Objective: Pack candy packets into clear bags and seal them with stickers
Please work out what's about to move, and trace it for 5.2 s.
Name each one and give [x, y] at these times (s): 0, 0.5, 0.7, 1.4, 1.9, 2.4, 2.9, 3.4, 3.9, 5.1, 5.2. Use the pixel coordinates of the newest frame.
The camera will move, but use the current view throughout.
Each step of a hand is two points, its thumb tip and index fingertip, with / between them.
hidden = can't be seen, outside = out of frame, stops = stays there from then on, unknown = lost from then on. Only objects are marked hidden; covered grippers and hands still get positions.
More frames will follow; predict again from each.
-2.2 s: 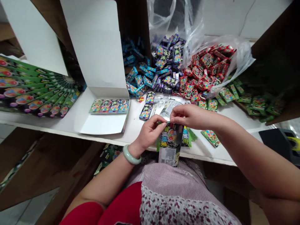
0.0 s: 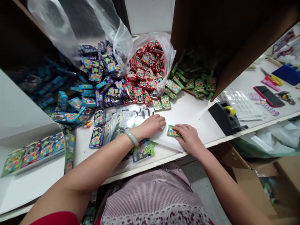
white sticker sheet: [166, 134] [171, 130] [170, 131] [174, 132] stops
green candy packet: [174, 131] [175, 137] [176, 138] [179, 143] stops
left hand: [162, 129]/[166, 126] [161, 125]/[163, 126] [161, 122]/[163, 122] [161, 126]/[162, 124] [163, 128]/[163, 124] [163, 125]/[164, 125] [163, 123]/[164, 124] [163, 124]/[164, 124] [163, 124]/[164, 124] [168, 126]/[168, 126] [168, 126]/[168, 126]
right hand: [178, 136]/[172, 129] [177, 144]/[172, 136] [180, 143]/[176, 138] [184, 130]/[186, 124] [184, 130]/[184, 125] [185, 127]/[185, 125] [185, 123]/[185, 125] [185, 124]/[187, 125] [181, 127]/[182, 124] [176, 127]/[177, 127] [175, 127]/[177, 127]

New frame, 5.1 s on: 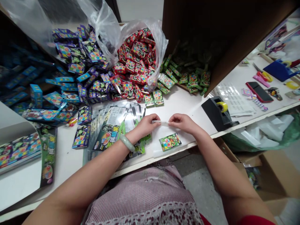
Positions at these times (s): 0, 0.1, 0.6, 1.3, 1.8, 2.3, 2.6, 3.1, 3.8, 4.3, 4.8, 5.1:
right hand: [168, 124]/[170, 124] [168, 124]/[170, 124] [169, 123]/[170, 124] [169, 123]/[170, 124] [173, 124]/[174, 122] [175, 121]/[178, 122] [175, 122]/[178, 123] [175, 123]/[178, 123] [175, 123]/[178, 124] [180, 122]/[179, 117] [181, 121]/[183, 115] [176, 143]/[171, 136]

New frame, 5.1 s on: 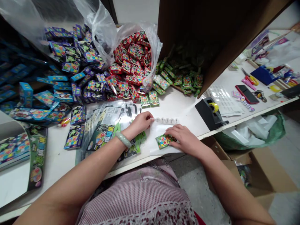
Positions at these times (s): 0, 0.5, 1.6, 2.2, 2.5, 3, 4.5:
white sticker sheet: [163, 129] [160, 131] [82, 212] stops
clear bag with green and black print: hidden hidden [99, 133] [79, 148] [79, 149] [70, 155] [85, 197]
left hand: [153, 120]/[153, 121] [153, 121]/[153, 122] [101, 146]/[91, 133] [62, 145]/[71, 135] [70, 152]/[77, 134] [53, 154]/[72, 137] [66, 170]/[68, 162]
right hand: [171, 143]/[166, 135] [169, 143]/[166, 139] [107, 123]/[107, 117] [86, 129]/[92, 122] [75, 139]/[80, 137] [76, 159]/[90, 145] [101, 156]/[105, 152]

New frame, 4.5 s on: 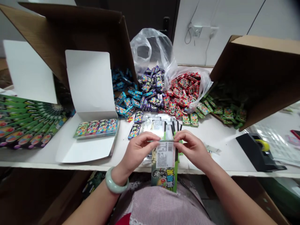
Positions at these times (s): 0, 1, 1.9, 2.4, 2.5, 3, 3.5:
white sticker sheet: [211, 152] [211, 152] [207, 150] [205, 147] [205, 147] [203, 155] [203, 155]
clear bag with green and black print: [165, 166] [165, 164] [168, 159] [169, 159] [169, 158] [169, 158] [167, 161]
left hand: [158, 144]/[158, 139] [159, 144]/[159, 144] [161, 138]/[160, 137] [162, 138]/[160, 137] [162, 138]/[160, 137] [163, 139]/[162, 138] [166, 140]/[165, 141]
right hand: [174, 144]/[174, 143] [173, 145]/[172, 145] [223, 146]/[222, 145] [218, 144]/[217, 145] [218, 144]/[217, 145] [228, 136]/[228, 138] [169, 137]/[172, 138]

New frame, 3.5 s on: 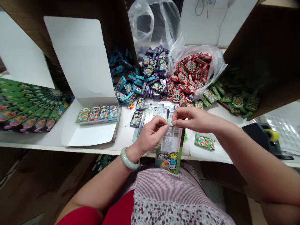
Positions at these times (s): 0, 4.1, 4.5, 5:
clear bag with green and black print: [169, 148] [160, 125] [160, 125] [162, 122]
green candy packet: hidden [231, 127] [240, 133] [239, 127]
left hand: [168, 127]/[167, 128] [149, 122]/[150, 113] [163, 135]/[168, 119] [164, 128]/[168, 115]
right hand: [172, 124]/[176, 125] [230, 135]/[231, 126] [240, 130]/[240, 134] [243, 127]/[239, 121]

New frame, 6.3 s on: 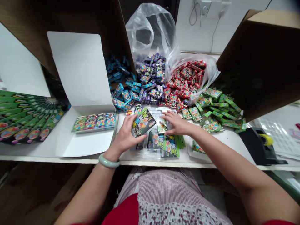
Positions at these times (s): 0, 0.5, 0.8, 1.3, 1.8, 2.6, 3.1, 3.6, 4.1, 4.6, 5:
clear bag with green and black print: [142, 123] [151, 131] [151, 134] [156, 138] [156, 135] [144, 127] [140, 129] [149, 137] [153, 141] [151, 136] [146, 142]
green candy packet: [162, 126] [172, 130] [176, 136] [175, 133] [163, 133] hidden hidden hidden hidden hidden hidden
red candy packet: hidden hidden hidden hidden hidden [183, 111] [171, 131] [178, 131] [172, 136] [162, 130] hidden
left hand: [145, 134]/[139, 115] [151, 143]/[149, 120] [150, 147]/[150, 122] [155, 154]/[157, 126] [154, 147]/[154, 123] [145, 137]/[140, 116] [143, 142]/[137, 119] [148, 150]/[149, 125] [151, 155]/[154, 127] [152, 150]/[149, 125] [147, 163]/[141, 128]
right hand: [167, 134]/[161, 118] [177, 139]/[165, 124] [181, 145]/[168, 130] [178, 143]/[168, 128] [170, 132]/[165, 126] [185, 111]/[183, 108] [177, 128]/[170, 124] [178, 143]/[171, 127] [173, 149]/[165, 131] [166, 137]/[163, 123] [146, 111]/[146, 109]

